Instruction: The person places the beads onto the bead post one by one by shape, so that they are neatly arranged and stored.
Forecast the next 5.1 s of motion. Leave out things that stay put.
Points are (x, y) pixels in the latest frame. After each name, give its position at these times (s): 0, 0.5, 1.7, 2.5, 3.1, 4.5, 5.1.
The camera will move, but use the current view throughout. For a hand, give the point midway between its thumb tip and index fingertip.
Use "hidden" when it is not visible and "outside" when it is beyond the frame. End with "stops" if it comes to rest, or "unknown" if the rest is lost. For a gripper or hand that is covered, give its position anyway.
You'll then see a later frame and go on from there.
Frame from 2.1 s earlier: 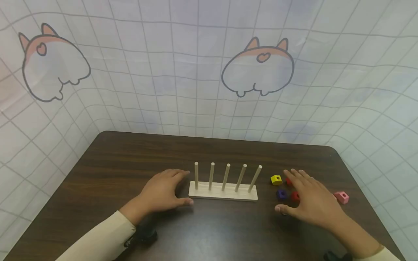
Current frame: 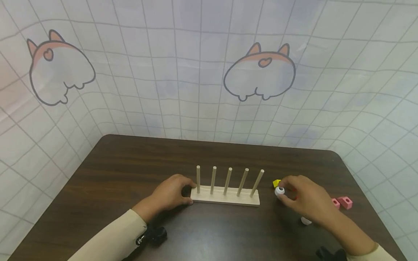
white round bead: (280, 191) (276, 175) (258, 165) (243, 165) (229, 166) (204, 165) (199, 165)
right hand: (275, 190) (272, 174) (256, 164) (241, 164) (227, 165) (202, 165) (198, 164)

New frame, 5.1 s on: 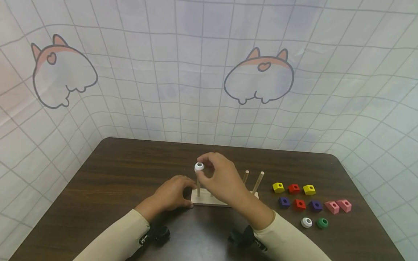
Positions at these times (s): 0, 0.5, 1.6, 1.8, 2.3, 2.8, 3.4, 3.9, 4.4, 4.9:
white round bead: (199, 167) (199, 171) (199, 191) stops
right hand: (198, 166) (199, 168) (203, 181) (203, 181) (205, 188) (223, 203) (255, 206) (282, 206) (292, 214) (292, 219)

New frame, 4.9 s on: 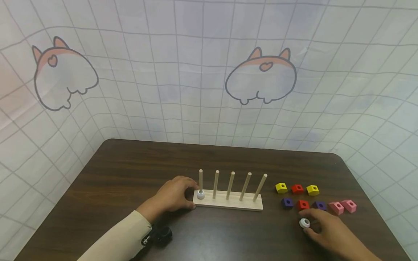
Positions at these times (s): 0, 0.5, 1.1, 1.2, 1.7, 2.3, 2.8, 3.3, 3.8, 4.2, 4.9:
white round bead: (304, 223) (292, 213) (283, 191) (281, 188) (275, 176) (268, 171) (260, 171) (253, 171) (245, 171) (239, 171) (228, 170)
right hand: (296, 220) (287, 211) (278, 190) (276, 187) (271, 176) (264, 171) (257, 170) (250, 170) (243, 170) (236, 170) (225, 170)

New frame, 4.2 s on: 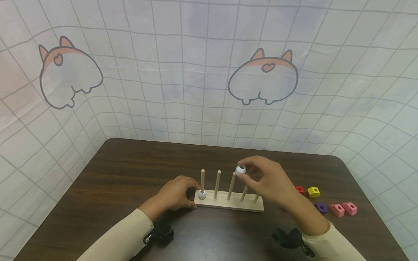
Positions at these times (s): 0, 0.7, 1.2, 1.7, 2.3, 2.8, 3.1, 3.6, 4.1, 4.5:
white round bead: (240, 170) (230, 169) (222, 169) (214, 169) (204, 167) (202, 169) (203, 175) (202, 183) (202, 189) (202, 190)
right hand: (238, 170) (227, 170) (219, 170) (211, 168) (203, 166) (201, 166) (204, 166) (210, 170) (208, 177) (210, 184)

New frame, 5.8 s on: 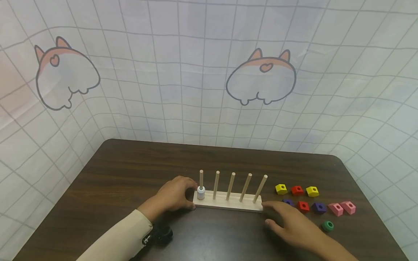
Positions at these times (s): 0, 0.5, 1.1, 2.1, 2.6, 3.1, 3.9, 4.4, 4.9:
green round bead: (327, 226) (327, 226) (327, 226) (311, 219) (297, 211) (288, 196) (278, 177) (272, 172) (266, 171)
right hand: (261, 210) (296, 210) (316, 222) (304, 217) (292, 210) (284, 196) (274, 177) (270, 173) (264, 171)

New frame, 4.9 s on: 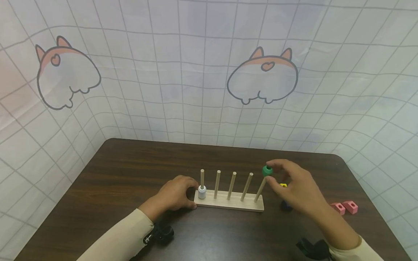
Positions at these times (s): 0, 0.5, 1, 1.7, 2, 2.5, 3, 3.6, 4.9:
green round bead: (267, 170) (259, 170) (251, 169) (237, 168) (233, 168) (225, 167) (218, 167) (210, 165) (202, 169)
right hand: (265, 171) (256, 171) (249, 170) (236, 169) (232, 169) (224, 167) (217, 167) (208, 166) (202, 168)

